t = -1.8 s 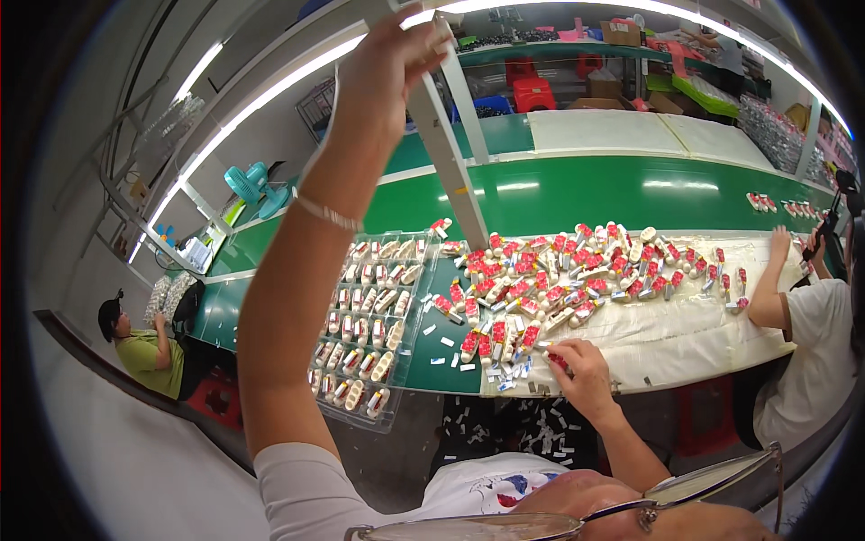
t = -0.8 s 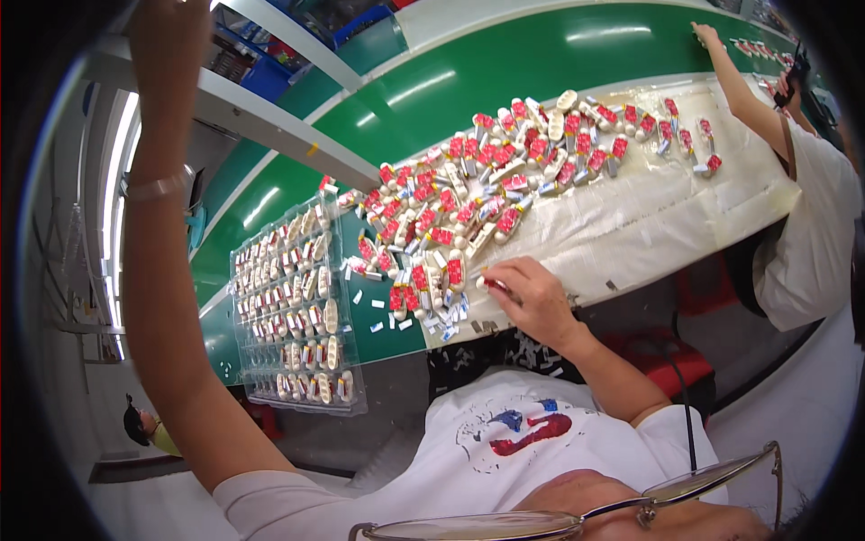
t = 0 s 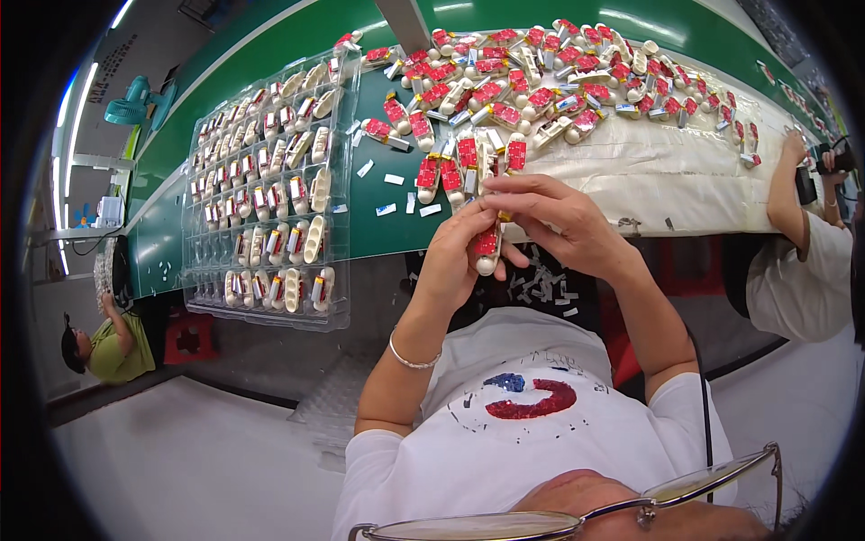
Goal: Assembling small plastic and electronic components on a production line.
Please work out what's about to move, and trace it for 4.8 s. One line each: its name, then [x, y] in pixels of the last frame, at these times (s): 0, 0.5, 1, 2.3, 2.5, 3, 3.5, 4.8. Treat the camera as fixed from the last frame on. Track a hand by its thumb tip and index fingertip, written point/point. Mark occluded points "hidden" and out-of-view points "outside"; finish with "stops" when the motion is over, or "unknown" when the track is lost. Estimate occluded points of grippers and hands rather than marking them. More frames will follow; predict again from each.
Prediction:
white plastic unit with red circuit board and battery: [487, 246] [493, 262] [478, 272] [472, 252] [467, 251] [475, 278] [480, 269] [463, 247]
left hand: [482, 207]/[505, 198] [490, 222]/[502, 220] [479, 225]/[487, 229] [478, 204]/[484, 210] [479, 204]/[485, 213] [496, 234]/[500, 241] [490, 219]/[503, 220] [481, 246]/[471, 214]
right hand: [524, 218]/[502, 196] [512, 223]/[494, 211] [518, 226]/[490, 213] [516, 226]/[509, 212] [517, 230]/[513, 221] [531, 199]/[523, 200] [512, 232]/[506, 210] [504, 241]/[484, 218]

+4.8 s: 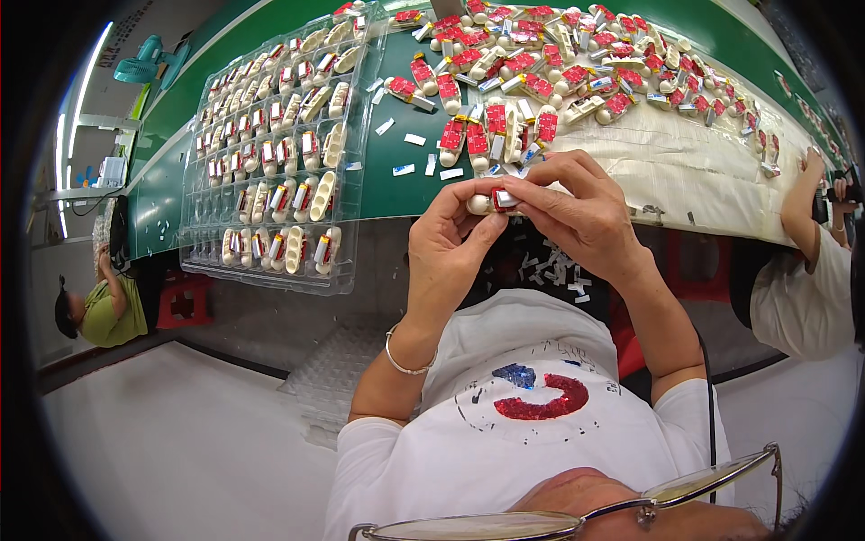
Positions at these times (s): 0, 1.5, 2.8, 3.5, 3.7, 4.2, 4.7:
white plastic unit with red circuit board and battery: [497, 203] [495, 190] [222, 209] [234, 203] stops
white plastic unit with red circuit board and battery: [546, 127] [546, 127] [529, 158] [496, 218] [493, 239] [481, 241] [482, 237]
left hand: [504, 214]/[496, 180] [473, 189]/[481, 176] [227, 206]/[215, 205] [498, 179]/[510, 174] [506, 198]/[514, 198] [486, 195]/[496, 201] [494, 194]/[498, 198]
right hand: [528, 212]/[512, 184] [528, 184]/[517, 168] [544, 169]/[546, 140] [528, 200]/[531, 159] [523, 197]/[514, 168] [525, 199]/[505, 181] [528, 192]/[509, 182]

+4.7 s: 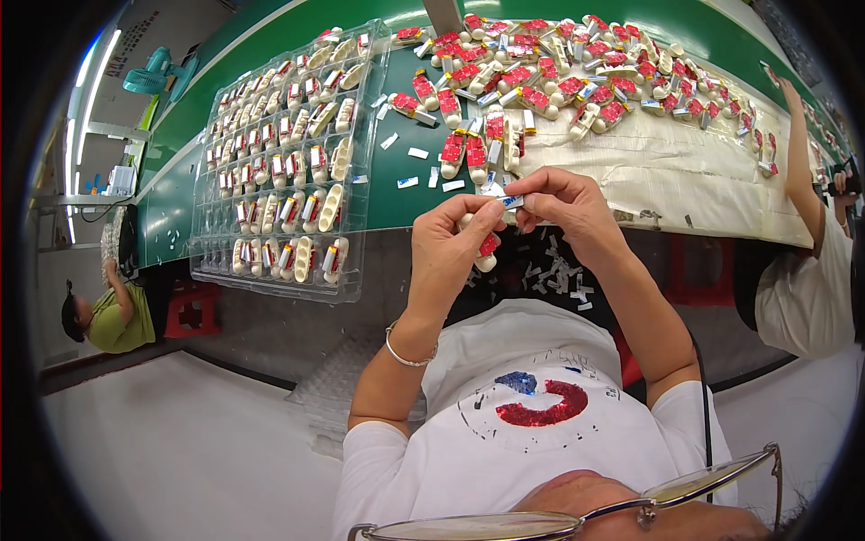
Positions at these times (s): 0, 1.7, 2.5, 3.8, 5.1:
white plastic unit with red circuit board and battery: [482, 245] [500, 204] [487, 212] [258, 205] [226, 220]
white plastic unit with red circuit board and battery: [514, 142] [514, 142] [514, 142] [523, 165] [478, 240]
left hand: [494, 204]/[499, 208] [505, 221]/[497, 189] [498, 219]/[491, 196] [279, 202]/[270, 192] [484, 213]/[491, 201]
right hand: [526, 201]/[508, 192] [533, 200]/[527, 181] [519, 219]/[501, 196] [546, 157]/[532, 139] [503, 201]/[492, 190]

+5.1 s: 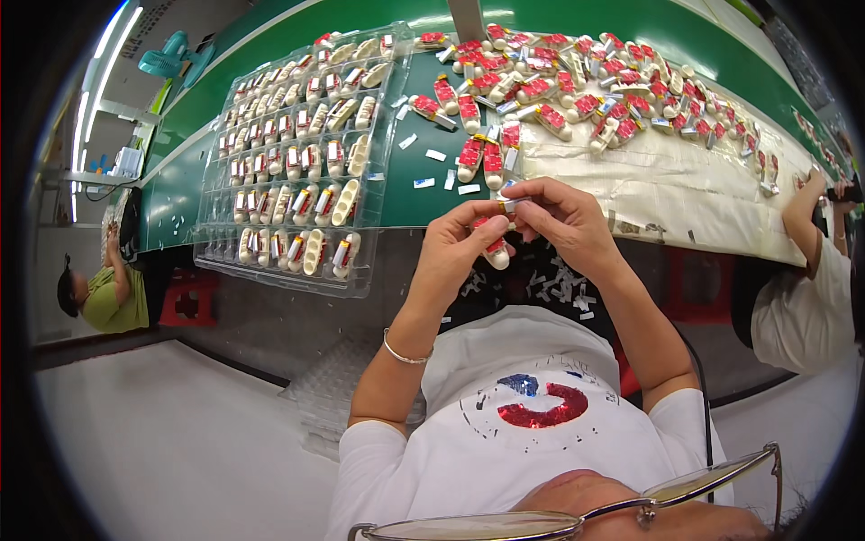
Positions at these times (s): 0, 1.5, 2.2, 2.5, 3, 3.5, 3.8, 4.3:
white plastic unit with red circuit board and battery: [492, 245] [491, 244] [495, 269] [494, 259] [501, 257] [501, 223] [494, 225] [488, 232]
left hand: [500, 219]/[507, 209] [493, 211]/[499, 212] [511, 243]/[510, 243] [500, 231]/[507, 230] [503, 223]/[513, 210] [502, 233]/[499, 208] [500, 238]/[496, 209] [499, 244]/[495, 216]
right hand: [520, 209]/[509, 197] [533, 207]/[507, 197] [535, 205]/[524, 202] [540, 234]/[526, 230] [517, 228]/[514, 211] [521, 225]/[518, 204] [516, 235]/[504, 209] [514, 242]/[499, 221]

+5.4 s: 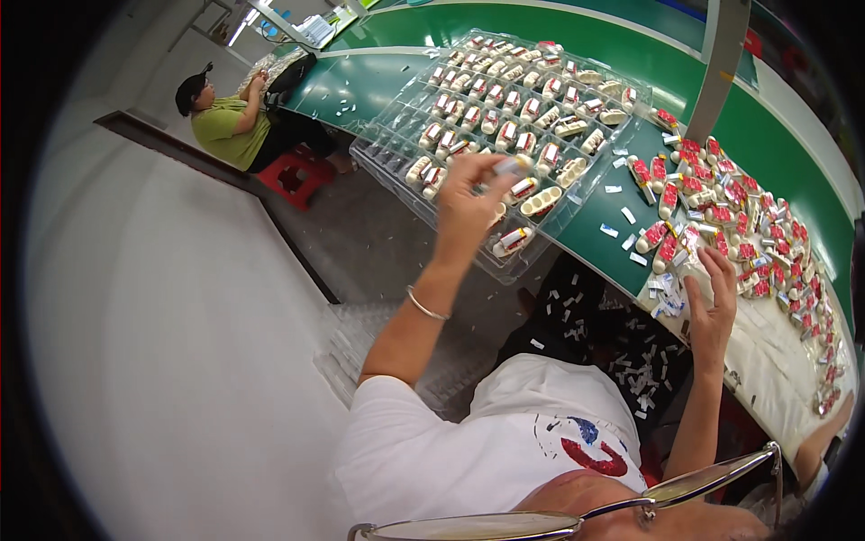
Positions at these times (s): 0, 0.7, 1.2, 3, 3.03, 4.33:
white plastic unit with red circuit board and battery: [508, 168] [399, 144] hidden [479, 151] [479, 151] hidden
white plastic unit with red circuit board and battery: [549, 46] [549, 46] [549, 46] [659, 277] [657, 278] [620, 302]
white plastic unit with red circuit board and battery: [687, 243] [685, 237] [688, 239] [683, 218] stops
left hand: [511, 180]/[505, 163] [416, 138]/[407, 128] [539, 37]/[538, 30] [671, 296]/[684, 264] [669, 297]/[683, 267] [652, 284]/[651, 288]
right hand: [687, 281]/[697, 251] [673, 271]/[684, 241] [683, 267]/[690, 241] [692, 294]/[692, 278] [691, 293]/[688, 278] [673, 308]/[663, 278]

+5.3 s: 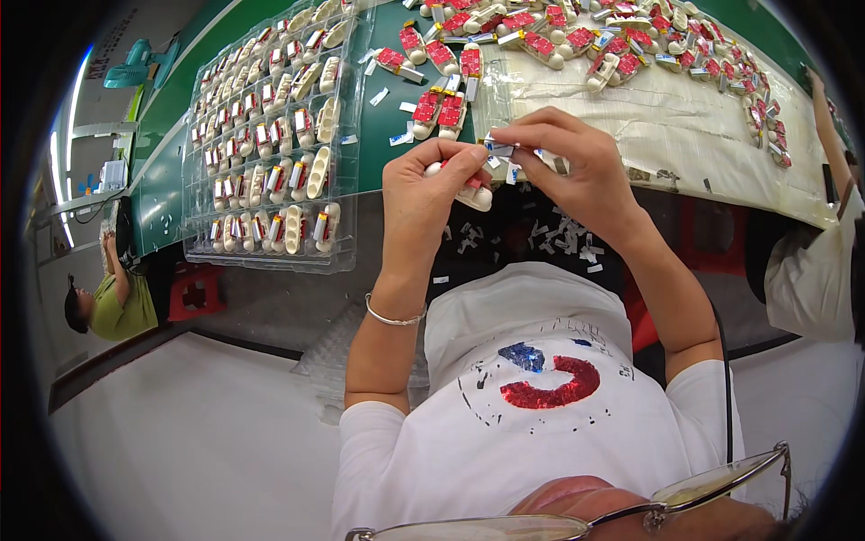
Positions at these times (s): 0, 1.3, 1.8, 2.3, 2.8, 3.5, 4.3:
white plastic unit with red circuit board and battery: [466, 188] [506, 174] [494, 164] [488, 172] [491, 169] [479, 173] [381, 190]
left hand: [478, 149]/[481, 154] [511, 179]/[507, 138] [483, 178]/[478, 150] [494, 187]/[483, 150] [488, 174]/[482, 154] [474, 174]/[473, 155] [380, 207]/[366, 180]
right hand: [518, 156]/[499, 135] [538, 159]/[530, 133] [529, 169]/[518, 144] [532, 180]/[505, 150] [515, 190]/[506, 145] [513, 158]/[496, 160] [478, 121]/[461, 90]

